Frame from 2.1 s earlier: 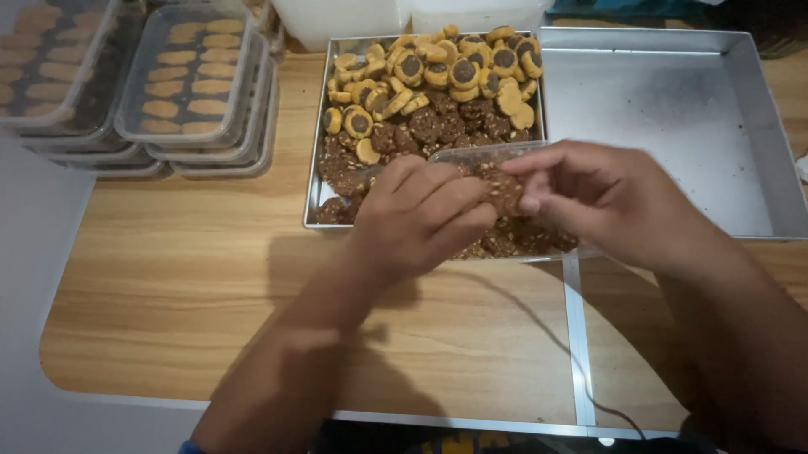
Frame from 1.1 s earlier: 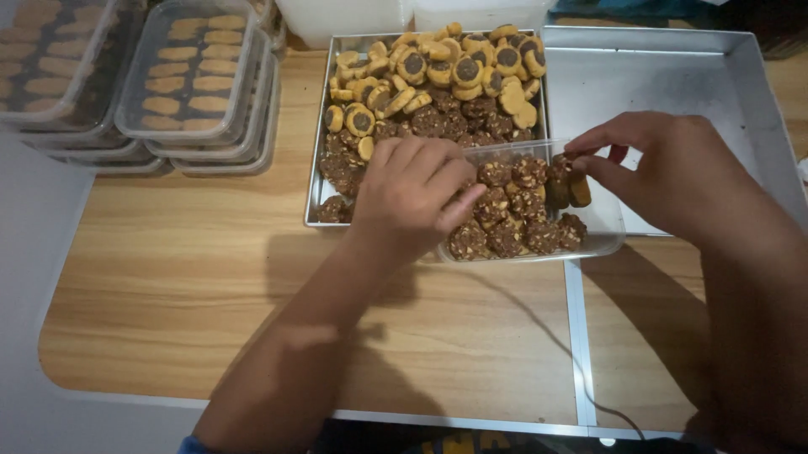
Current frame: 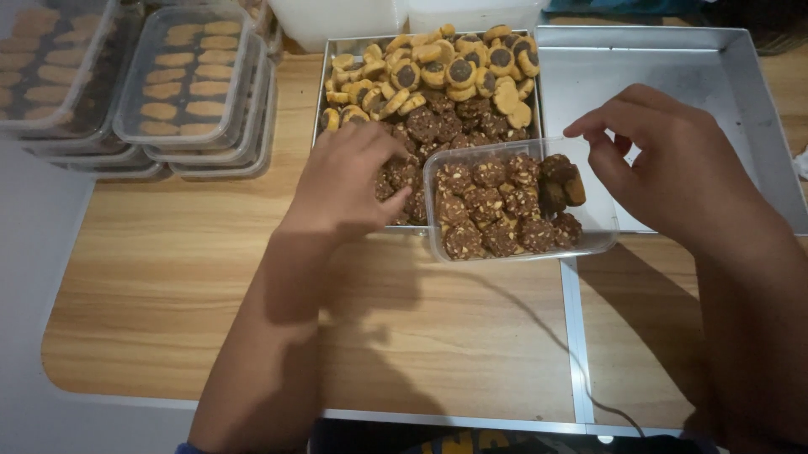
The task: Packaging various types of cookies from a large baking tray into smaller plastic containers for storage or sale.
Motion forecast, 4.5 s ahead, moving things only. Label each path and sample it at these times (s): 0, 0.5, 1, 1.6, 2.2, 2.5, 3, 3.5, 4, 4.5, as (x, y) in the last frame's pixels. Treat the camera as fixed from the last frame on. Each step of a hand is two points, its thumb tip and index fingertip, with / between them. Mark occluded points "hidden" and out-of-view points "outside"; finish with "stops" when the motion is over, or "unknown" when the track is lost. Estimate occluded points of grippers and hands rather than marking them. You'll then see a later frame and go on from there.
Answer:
chocolate nut cookie: hidden (404, 175) (526, 198) (562, 203) stops
chocolate nut cookie: hidden hidden hidden hidden hidden hidden (395, 161) (518, 217) (581, 233) (581, 235)
left hand: (409, 192)/(407, 157) (431, 178)/(432, 163) (509, 233)/(505, 197) (503, 270)/(466, 222) (389, 161)/(385, 137) (399, 174)/(393, 161) (387, 163)/(397, 146) (511, 235)/(515, 243) (494, 288)/(442, 224) (489, 277)/(442, 217)
right hand: (598, 140)/(569, 137) (571, 149)/(551, 142) (546, 217)/(531, 191) (574, 207)/(555, 195) (602, 146)/(592, 147) (607, 133)/(602, 139) (596, 135)/(593, 137) (530, 243)/(498, 209) (612, 232)/(583, 225) (607, 232)/(583, 225)

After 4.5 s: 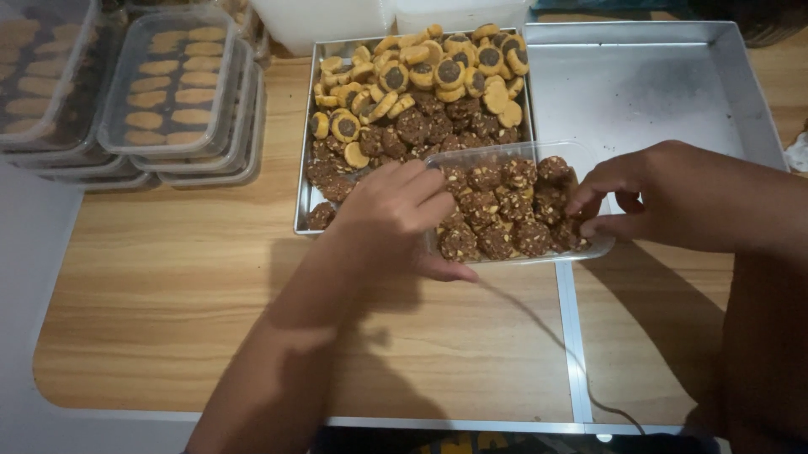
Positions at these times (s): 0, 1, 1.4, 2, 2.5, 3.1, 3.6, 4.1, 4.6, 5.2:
clear plastic lid: hidden hidden hidden outside outside outside outside outside (526, 188) (522, 191)
left hand: (480, 278)/(432, 219) (478, 276)/(432, 219) (481, 277)/(431, 220) (465, 274)/(426, 212) (468, 269)/(422, 211) (466, 272)/(429, 217) (466, 256)/(431, 215) (466, 279)/(439, 184) (468, 275)/(436, 188) (454, 268)/(436, 188)
right hand: (598, 230)/(574, 223) (586, 213)/(588, 212) (575, 191)/(652, 207) (624, 124)/(605, 62) (557, 46)/(559, 39) (525, 17)/(530, 6) (515, 7)/(519, 8) (582, 74)/(592, 60) (600, 252)/(614, 248) (586, 270)/(597, 242)

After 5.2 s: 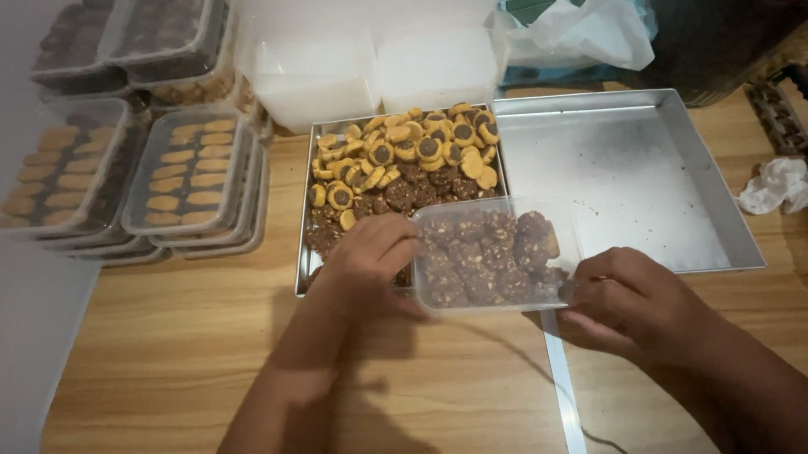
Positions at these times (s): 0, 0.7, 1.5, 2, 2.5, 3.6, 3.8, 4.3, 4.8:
clear plastic container of chocolate cookies: (492, 259) (503, 254) (499, 252) (499, 249) (499, 251) (506, 260) (529, 283) (534, 297) (526, 322)
clear plastic lid: (495, 253) (504, 257) (498, 250) (499, 245) (498, 247) (505, 255) (528, 279) (533, 295) (523, 324)
chocolate nut cookie: (532, 226) (532, 226) (532, 226) (532, 226) (532, 226) (543, 228) (571, 250) (582, 260) (573, 278)
chocolate nut cookie: (530, 252) (530, 252) (530, 252) (530, 252) (530, 252) (543, 253) (569, 279) (579, 292) (570, 314)
chocolate nut cookie: (550, 282) (550, 282) (550, 282) (550, 282) (550, 282) (563, 285) (584, 317) (593, 335) (588, 360)
left hand: (442, 325)/(422, 252) (423, 253)/(423, 262) (440, 266)/(437, 232) (419, 240)/(439, 233) (425, 244)/(443, 235) (428, 262)/(463, 254) (409, 292)/(485, 275) (446, 295)/(482, 281) (445, 253)/(457, 240)
right hand: (566, 320)/(572, 293) (565, 297)/(597, 294) (588, 287)/(592, 283) (565, 291)/(566, 269) (569, 289)/(570, 274) (553, 294)/(575, 263) (582, 268)/(594, 235) (593, 262)/(598, 254) (588, 278)/(592, 276)

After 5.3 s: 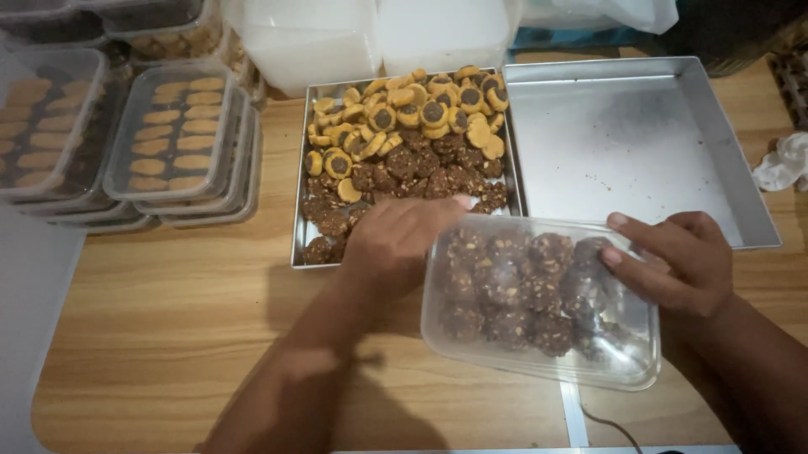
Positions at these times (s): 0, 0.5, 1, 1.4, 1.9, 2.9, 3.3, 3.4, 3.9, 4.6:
clear plastic container of chocolate cookies: (539, 299) (544, 308) (549, 304) (558, 284) (558, 260) (561, 223) (436, 116) (356, 83) (144, 93) (134, 120)
clear plastic lid: (540, 301) (547, 309) (552, 304) (561, 283) (561, 256) (562, 220) (437, 108) (354, 76) (141, 84) (128, 105)
chocolate nut cookie: (592, 252) (592, 257) (599, 255) (608, 243) (608, 225) (598, 179) (457, 43) (359, 16) hidden hidden
chocolate nut cookie: (587, 290) (590, 296) (599, 295) (608, 278) (605, 256) (605, 209) (478, 72) (384, 44) hidden hidden
chocolate nut cookie: (603, 338) (607, 344) (613, 343) (626, 325) (622, 302) (628, 250) (512, 98) (419, 62) hidden hidden
left hand: (474, 241)/(462, 206) (457, 217)/(473, 267) (453, 215)/(468, 266) (466, 246)/(471, 258) (467, 245)/(467, 289) (489, 266)/(483, 284) (386, 184)/(397, 193) (325, 159)/(337, 169) (130, 145)/(179, 161) (93, 139)/(159, 186)
right hand: (604, 249)/(611, 257) (612, 254)/(616, 255) (625, 260)/(658, 260) (644, 256)/(654, 237) (638, 238)/(658, 230) (639, 283)/(635, 250) (624, 240)/(687, 208) (603, 259)/(647, 232) (610, 249)/(634, 216) (615, 245)/(613, 220)

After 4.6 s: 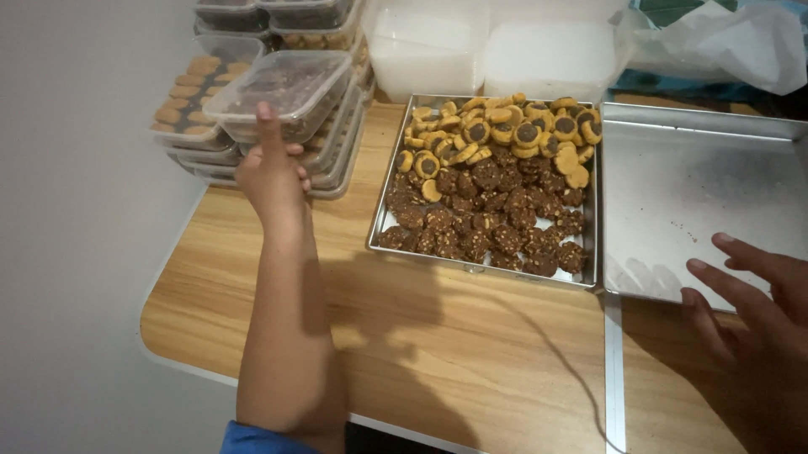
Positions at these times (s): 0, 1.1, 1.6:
clear plastic container of chocolate cookies: (280, 98) (296, 96) (296, 96)
left hand: (261, 105)/(291, 153) (474, 135)/(457, 120) (416, 91)/(417, 77)
right hand: (697, 290)/(700, 263) (578, 373)/(576, 347) (592, 367)/(590, 345)

